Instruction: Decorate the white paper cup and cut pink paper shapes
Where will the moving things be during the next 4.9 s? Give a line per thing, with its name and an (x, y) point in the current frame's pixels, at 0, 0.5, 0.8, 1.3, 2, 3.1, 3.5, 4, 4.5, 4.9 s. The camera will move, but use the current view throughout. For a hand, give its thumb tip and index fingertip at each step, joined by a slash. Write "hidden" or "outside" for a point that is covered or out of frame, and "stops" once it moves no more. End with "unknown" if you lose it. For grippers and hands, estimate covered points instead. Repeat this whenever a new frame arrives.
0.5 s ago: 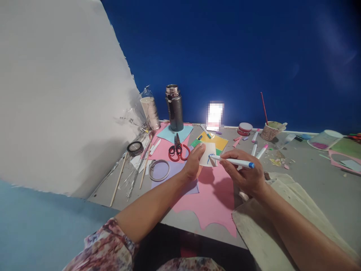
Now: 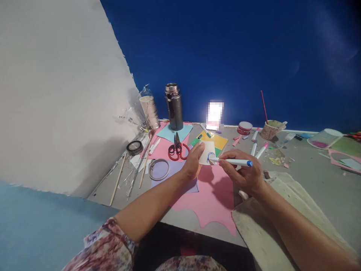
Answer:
white marker with blue end: (232, 161) (233, 162) (233, 162) (245, 142) (241, 133) (235, 142) (234, 139) (235, 139) (242, 135) (237, 137)
left hand: (205, 141)/(208, 147) (206, 142)/(208, 147) (206, 141)/(208, 147) (200, 142)/(210, 146) (197, 140)/(206, 143) stops
right hand: (221, 159)/(220, 163) (222, 161)/(220, 165) (223, 161)/(222, 167) (243, 135)/(241, 143) (244, 125)/(246, 135) (230, 138)/(231, 142) (228, 135)/(230, 140) (227, 137)/(227, 140) (233, 131)/(231, 134) (231, 133)/(227, 137)

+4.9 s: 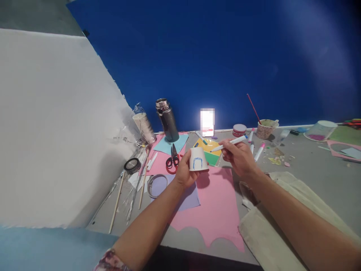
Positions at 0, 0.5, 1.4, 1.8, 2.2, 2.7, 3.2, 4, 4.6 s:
white paper cup: (198, 160) (203, 162) (213, 172) stops
white marker with blue end: (229, 144) (231, 141) (229, 142) (226, 143) (226, 144) (217, 146) (215, 150) (207, 153) (211, 154)
white marker with purple end: (259, 152) (259, 152) (259, 152) (259, 152) (259, 152) (259, 152) (259, 152) (260, 157) (229, 142)
pink marker cap: (263, 146) (263, 146) (263, 146) (263, 146) (263, 146) (263, 146) (263, 146) (238, 143) (218, 140)
left hand: (191, 148)/(200, 150) (197, 152)/(203, 152) (197, 156)/(197, 151) (202, 139)/(201, 137) (200, 141)/(199, 140) (199, 142)/(198, 146) (203, 146)/(202, 148) (199, 151)/(198, 149) (204, 145)/(202, 141)
right hand: (222, 141)/(220, 145) (223, 137)/(222, 143) (225, 137)/(230, 141) (224, 139)/(226, 142) (221, 145)/(221, 143) (216, 148)/(214, 147) (214, 151)/(210, 150) (258, 152)/(263, 147) (231, 143)/(226, 142)

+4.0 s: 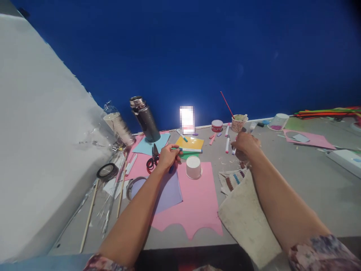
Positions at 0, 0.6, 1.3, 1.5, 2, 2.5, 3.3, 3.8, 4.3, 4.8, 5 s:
white paper cup: (193, 167) (193, 167) (193, 167) (193, 167) (193, 168) (179, 149) (178, 159) stops
white marker with purple end: (235, 149) (205, 137) (196, 150) (217, 129) (211, 138) (210, 132) (185, 157) (187, 158) (190, 153) (189, 155) (188, 157)
pink marker cap: (212, 137) (196, 136) (187, 150) hidden hidden hidden hidden hidden hidden hidden hidden
left hand: (181, 149)/(179, 147) (183, 142)/(182, 139) (183, 147)/(179, 155) (166, 137)/(166, 147) (194, 179)/(195, 157) (171, 140)/(184, 143) (171, 147)/(184, 147) stops
right hand: (233, 144)/(237, 140) (208, 138)/(204, 137) (204, 147)/(206, 153) (216, 131)/(212, 138) (210, 141)/(204, 136) (212, 127)/(209, 133) (188, 158)/(188, 160) (190, 157)/(191, 162) (193, 152)/(194, 158) (193, 153)/(193, 160) (191, 155)/(192, 162)

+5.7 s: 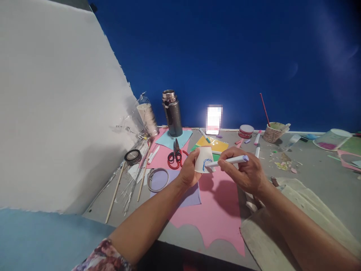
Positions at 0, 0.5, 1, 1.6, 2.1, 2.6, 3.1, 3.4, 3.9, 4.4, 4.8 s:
white marker with purple end: (228, 161) (230, 157) (232, 156) (231, 160) (234, 158) (235, 157) (233, 159) (233, 159) (234, 159) (233, 161) (235, 158)
right hand: (221, 160)/(221, 167) (224, 156)/(225, 163) stops

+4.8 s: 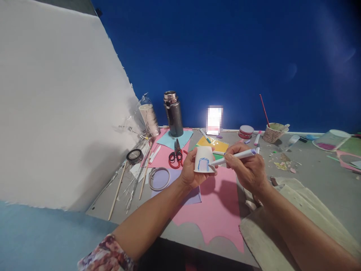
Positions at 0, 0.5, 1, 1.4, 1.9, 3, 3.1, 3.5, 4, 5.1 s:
white marker with purple end: (234, 157) (230, 160) (228, 161) (230, 159) (230, 160) (236, 156) (234, 157) (234, 156) (235, 157) (231, 158)
left hand: (199, 146)/(214, 149) (200, 146)/(209, 149) (202, 147)/(208, 152) (204, 147)/(210, 153) (206, 148)/(211, 155) (204, 148)/(211, 153) stops
right hand: (227, 154)/(227, 163) (222, 159)/(224, 165) (221, 160)/(222, 166) (223, 157)/(224, 162) (222, 158)/(224, 164) (229, 153)/(229, 159) (226, 154)/(226, 160) (227, 155)/(228, 161) (227, 156)/(228, 162) (224, 156)/(224, 162)

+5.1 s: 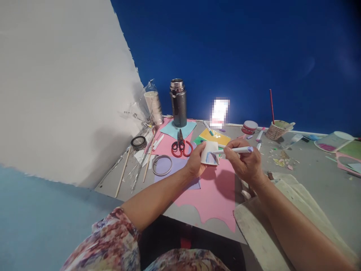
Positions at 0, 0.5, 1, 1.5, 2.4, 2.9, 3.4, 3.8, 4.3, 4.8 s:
white marker with purple end: (234, 151) (233, 152) (230, 154) (230, 154) (234, 152) (237, 150) (240, 147) (237, 147) (234, 149) (231, 151)
right hand: (227, 148)/(227, 154) (226, 149)/(225, 154) (223, 151)/(224, 157) (222, 153)/(224, 158) (227, 150)/(229, 157) (229, 148)/(230, 156) (234, 143)/(233, 151) (231, 144)/(232, 153) (228, 145)/(228, 153) (226, 147)/(227, 155)

